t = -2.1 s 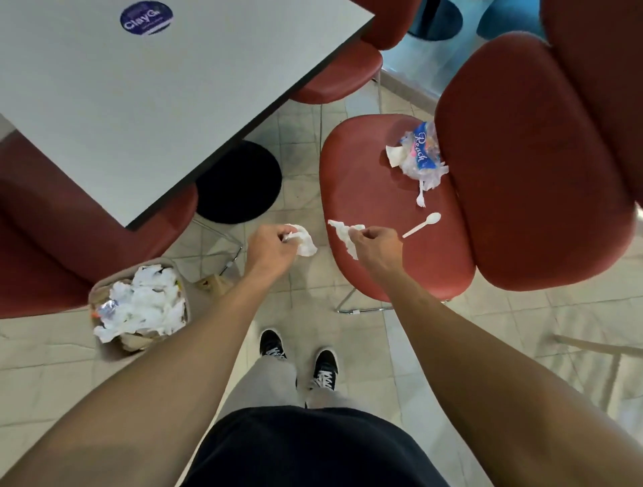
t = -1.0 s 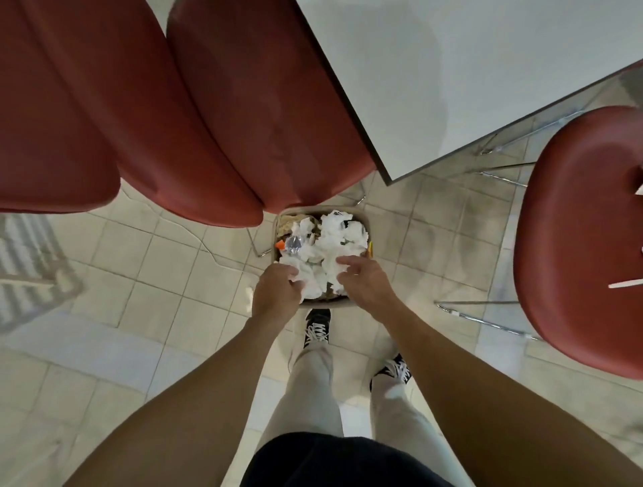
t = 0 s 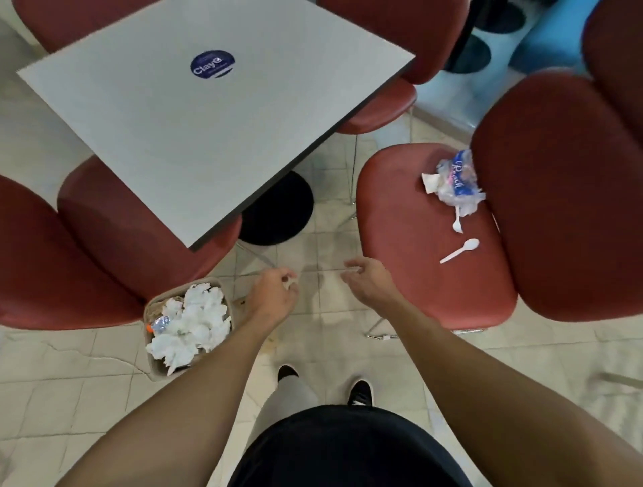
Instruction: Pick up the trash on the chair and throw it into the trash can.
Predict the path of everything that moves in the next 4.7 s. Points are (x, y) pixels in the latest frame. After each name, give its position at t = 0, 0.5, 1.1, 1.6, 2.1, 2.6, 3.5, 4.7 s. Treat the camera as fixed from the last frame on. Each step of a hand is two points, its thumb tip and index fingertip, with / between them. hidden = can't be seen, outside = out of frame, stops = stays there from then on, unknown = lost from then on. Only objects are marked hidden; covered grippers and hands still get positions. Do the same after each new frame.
folded white napkin: (431, 183) (431, 183) (431, 183) (431, 183) (431, 186) (438, 196) (435, 199) (355, 259)
crumpled white paper slip: (475, 200) (475, 200) (475, 200) (475, 200) (475, 214) (472, 216) (461, 221) (395, 259)
left hand: (295, 282)/(297, 276) (400, 204)/(403, 201) (458, 179)/(458, 175) (427, 186)/(426, 177) (429, 197)/(419, 195) (423, 204)/(421, 201) (431, 212)/(418, 199) (350, 260)/(351, 254)
right hand: (345, 273)/(345, 263) (471, 206)/(473, 200) (512, 184)/(507, 182) (479, 199)/(478, 192) (477, 213)/(473, 214) (479, 215)/(475, 214) (466, 219)/(465, 218) (400, 254)/(400, 258)

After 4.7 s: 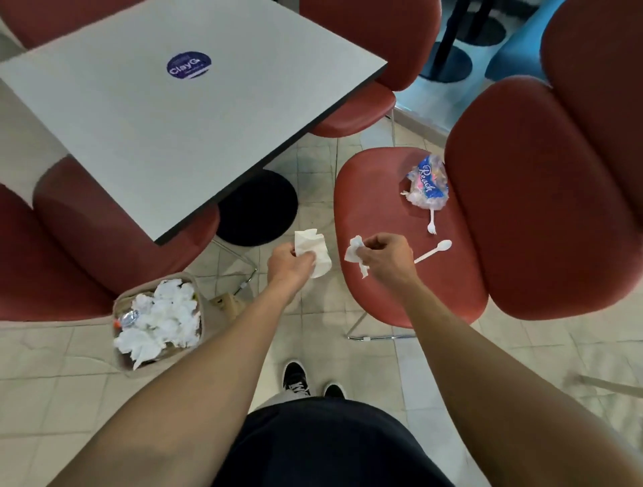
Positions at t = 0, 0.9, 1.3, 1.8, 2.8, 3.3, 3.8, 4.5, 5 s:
folded white napkin: (312, 251) (105, 319) (109, 311) (110, 301) (135, 302) stops
crumpled white paper slip: (356, 253) (177, 304) (154, 301) (164, 298) hidden hidden hidden hidden hidden
clear plastic bag with blue label: (428, 183) (428, 183) (428, 183) (428, 183) (428, 183) (428, 183) (428, 183) (428, 184) (395, 176)
left hand: (311, 254)/(313, 248) (127, 322)/(127, 318) (122, 319)/(120, 310) (118, 309)/(115, 304) (283, 246)/(283, 239) (361, 209)/(363, 203) (407, 181)/(406, 176) (423, 177)/(428, 177) (407, 172)/(405, 175)
right hand: (358, 247)/(357, 250) (173, 298)/(167, 298) (153, 300)/(150, 299) (160, 304)/(163, 299) (335, 250)/(347, 233) (411, 226)/(429, 215) (438, 183)/(446, 172) (436, 192)/(440, 178) (398, 192)/(389, 177)

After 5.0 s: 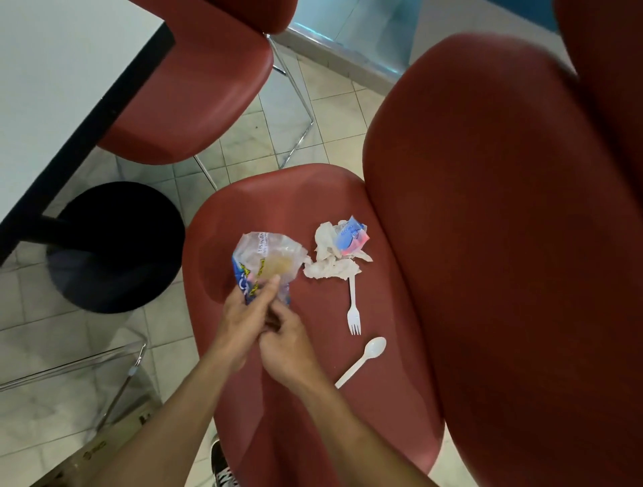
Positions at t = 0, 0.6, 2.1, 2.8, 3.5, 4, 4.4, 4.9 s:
clear plastic bag with blue label: (267, 264) (233, 290) outside outside outside outside outside outside
small twisted white tissue: (330, 269) (319, 270) outside outside outside outside hidden hidden
left hand: (276, 278)/(277, 278) (223, 298)/(221, 279) outside outside outside outside outside outside
right hand: (262, 332)/(243, 296) (322, 290)/(309, 270) outside outside outside outside outside outside

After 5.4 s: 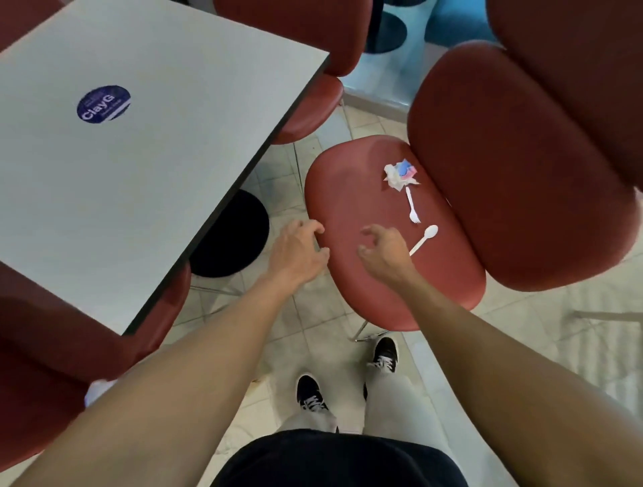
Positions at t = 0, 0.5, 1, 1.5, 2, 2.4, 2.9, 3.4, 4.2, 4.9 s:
wrinkled white tissue: (394, 177) (394, 177) (394, 177) (397, 178) (387, 181) (373, 186) (322, 245) (250, 344) (107, 439) (107, 433)
small blue and pink wrapper: (406, 169) (406, 169) (406, 169) (406, 167) (425, 164) (422, 174) (377, 244) (307, 327) (133, 418) (133, 418)
left hand: (327, 246)/(321, 228) (378, 179)/(374, 165) (394, 175)/(389, 161) (389, 183)/(389, 176) (371, 187)/(373, 187) (356, 198)/(358, 200) (304, 257)/(303, 258) (239, 360)/(246, 364) (103, 453)/(101, 454) (121, 444)/(116, 433)
right hand: (362, 249)/(361, 233) (412, 173)/(416, 155) (414, 166)/(414, 155) (409, 173)/(406, 171) (428, 173)/(428, 178) (422, 186)/(425, 192) (380, 249)/(387, 261) (312, 323)/(327, 335) (168, 409)/(166, 395) (163, 432)/(174, 412)

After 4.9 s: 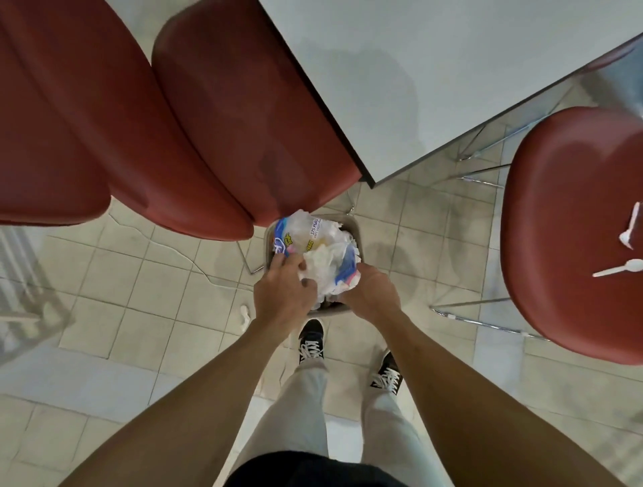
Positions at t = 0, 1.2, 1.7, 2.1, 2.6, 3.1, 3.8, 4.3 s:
wrinkled white tissue: (320, 266) (336, 282) stops
white plastic fork: (630, 226) (630, 226) (630, 226) (630, 226) (630, 226) (626, 227) outside outside
white plastic spoon: (619, 269) (619, 269) (619, 269) (619, 269) (619, 269) (622, 270) outside outside
left hand: (307, 280)/(303, 268) (543, 305)/(541, 292) outside outside outside (621, 229)/(624, 230) outside outside
right hand: (338, 292)/(347, 280) (580, 331)/(585, 298) outside outside (642, 269)/(634, 256) (627, 265)/(615, 262) outside outside

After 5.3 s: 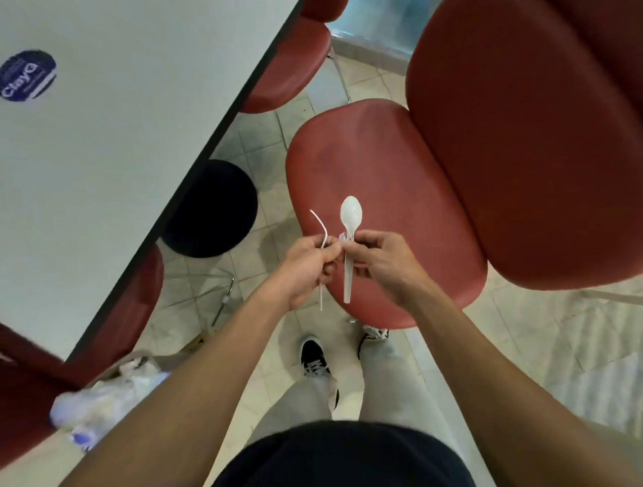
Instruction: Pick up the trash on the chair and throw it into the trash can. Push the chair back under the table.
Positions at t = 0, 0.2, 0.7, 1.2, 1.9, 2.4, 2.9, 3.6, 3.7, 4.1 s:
white plastic fork: (323, 251) (286, 294) (181, 418) (113, 424) hidden hidden hidden hidden hidden hidden
white plastic spoon: (350, 246) (317, 286) (184, 418) (115, 426) hidden hidden hidden hidden hidden hidden
tiny wrapper scrap: (342, 238) (315, 276) hidden hidden hidden hidden hidden hidden hidden hidden
left hand: (341, 246)/(345, 249) (305, 293)/(310, 292) (160, 394)/(185, 395) outside/(40, 476) (34, 476)/(40, 463) (115, 440)/(119, 427) (311, 369)/(315, 363) (621, 250)/(638, 238) outside outside
right hand: (342, 243)/(335, 248) (306, 290)/(304, 295) (171, 426)/(174, 437) (111, 437)/(102, 439) (142, 416)/(145, 402) (220, 395)/(212, 395) (364, 358)/(359, 346) (631, 255)/(623, 247) outside outside

